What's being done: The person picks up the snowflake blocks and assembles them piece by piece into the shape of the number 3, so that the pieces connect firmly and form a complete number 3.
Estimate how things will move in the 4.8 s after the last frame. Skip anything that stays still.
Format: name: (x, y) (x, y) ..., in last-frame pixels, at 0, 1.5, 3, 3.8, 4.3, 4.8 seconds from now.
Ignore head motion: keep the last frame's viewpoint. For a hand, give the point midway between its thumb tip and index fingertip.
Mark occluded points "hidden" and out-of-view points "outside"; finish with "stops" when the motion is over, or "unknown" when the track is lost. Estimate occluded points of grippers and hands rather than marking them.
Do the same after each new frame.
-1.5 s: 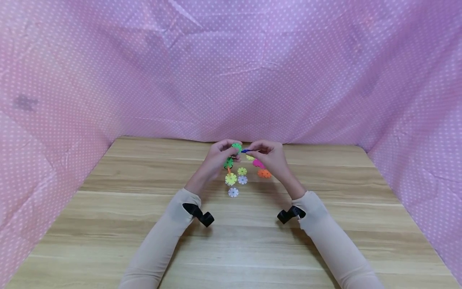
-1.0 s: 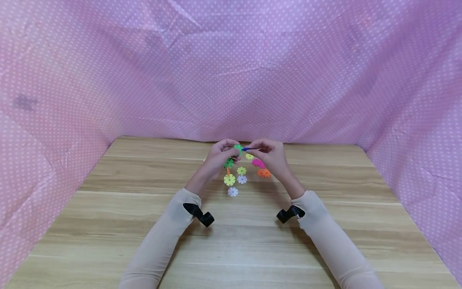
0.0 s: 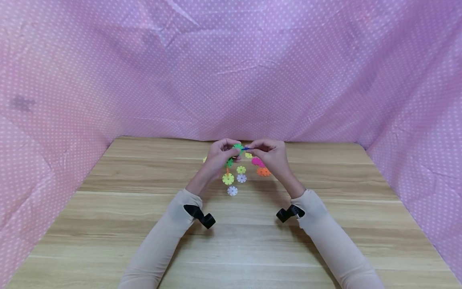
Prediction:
right hand: (247, 150) (247, 149) (244, 150) (261, 173) stops

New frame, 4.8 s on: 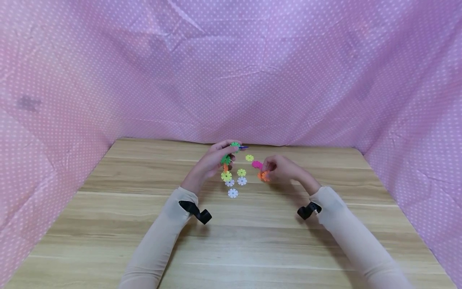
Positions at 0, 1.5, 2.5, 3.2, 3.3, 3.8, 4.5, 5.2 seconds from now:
chain of snowflake blocks: (226, 161) (227, 162) (226, 161) (227, 161) (227, 161) (230, 159) (229, 170) (226, 173)
orange snowflake block: (265, 177) (253, 149) (253, 150) (253, 150) (253, 149) (253, 148) (250, 151) (246, 152)
right hand: (265, 175) (253, 147) (253, 148) (254, 148) (254, 148) (254, 146) (251, 149) (253, 154)

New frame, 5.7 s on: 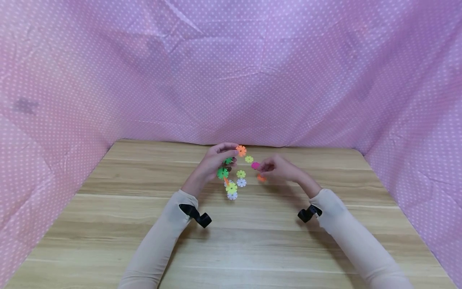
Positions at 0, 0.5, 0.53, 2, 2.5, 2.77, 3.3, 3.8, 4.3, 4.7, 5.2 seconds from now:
chain of snowflake blocks: (223, 173) (224, 174) (224, 175) (228, 181) (230, 182) (230, 183) (231, 182) (230, 183) (231, 183) (232, 182) (225, 184)
orange snowflake block: (241, 151) (242, 152) (242, 153) (239, 155) (240, 157) (239, 157) (240, 157) (240, 157) (241, 158) (241, 157) (238, 160)
orange snowflake block: (261, 177) (261, 177) (261, 177) (252, 155) (248, 156) (247, 155) (247, 156) (245, 157) (246, 158) (246, 157) (243, 160)
right hand: (259, 174) (259, 179) (259, 179) (251, 156) (249, 157) (248, 157) (247, 157) (246, 158) (248, 158) (247, 158) (243, 162)

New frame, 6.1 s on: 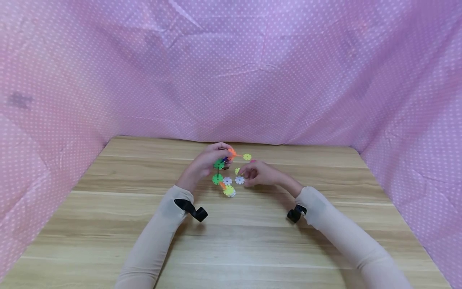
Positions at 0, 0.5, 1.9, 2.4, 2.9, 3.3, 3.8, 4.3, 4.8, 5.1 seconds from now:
chain of snowflake blocks: (217, 177) (224, 180) (227, 181) (228, 181) (230, 181) (230, 182) (231, 181) (238, 182) stops
dark blue snowflake block: (225, 161) (230, 163) (231, 164) (231, 164) (231, 165) (232, 166) (233, 166) (234, 166) (233, 170) (233, 174)
orange snowflake block: (231, 153) (235, 155) (237, 156) (236, 157) (235, 155) (236, 156) (236, 155) (236, 153) (235, 160) (236, 167)
white snowflake block: (240, 180) (241, 182) (252, 157) (252, 157) (251, 157) (252, 157) (251, 156) (251, 154) (249, 156) (247, 158)
left hand: (231, 153) (235, 155) (237, 156) (238, 155) (240, 156) (241, 156) (242, 156) stops
right hand: (240, 181) (237, 183) (250, 155) (250, 155) (250, 154) (250, 155) (250, 154) (250, 151) (249, 153) (248, 154)

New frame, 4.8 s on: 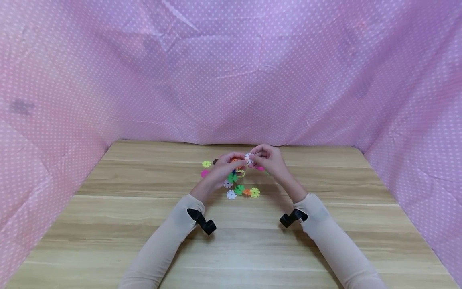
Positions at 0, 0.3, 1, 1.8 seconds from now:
right hand: (249, 155) (248, 156) (263, 149) (267, 172)

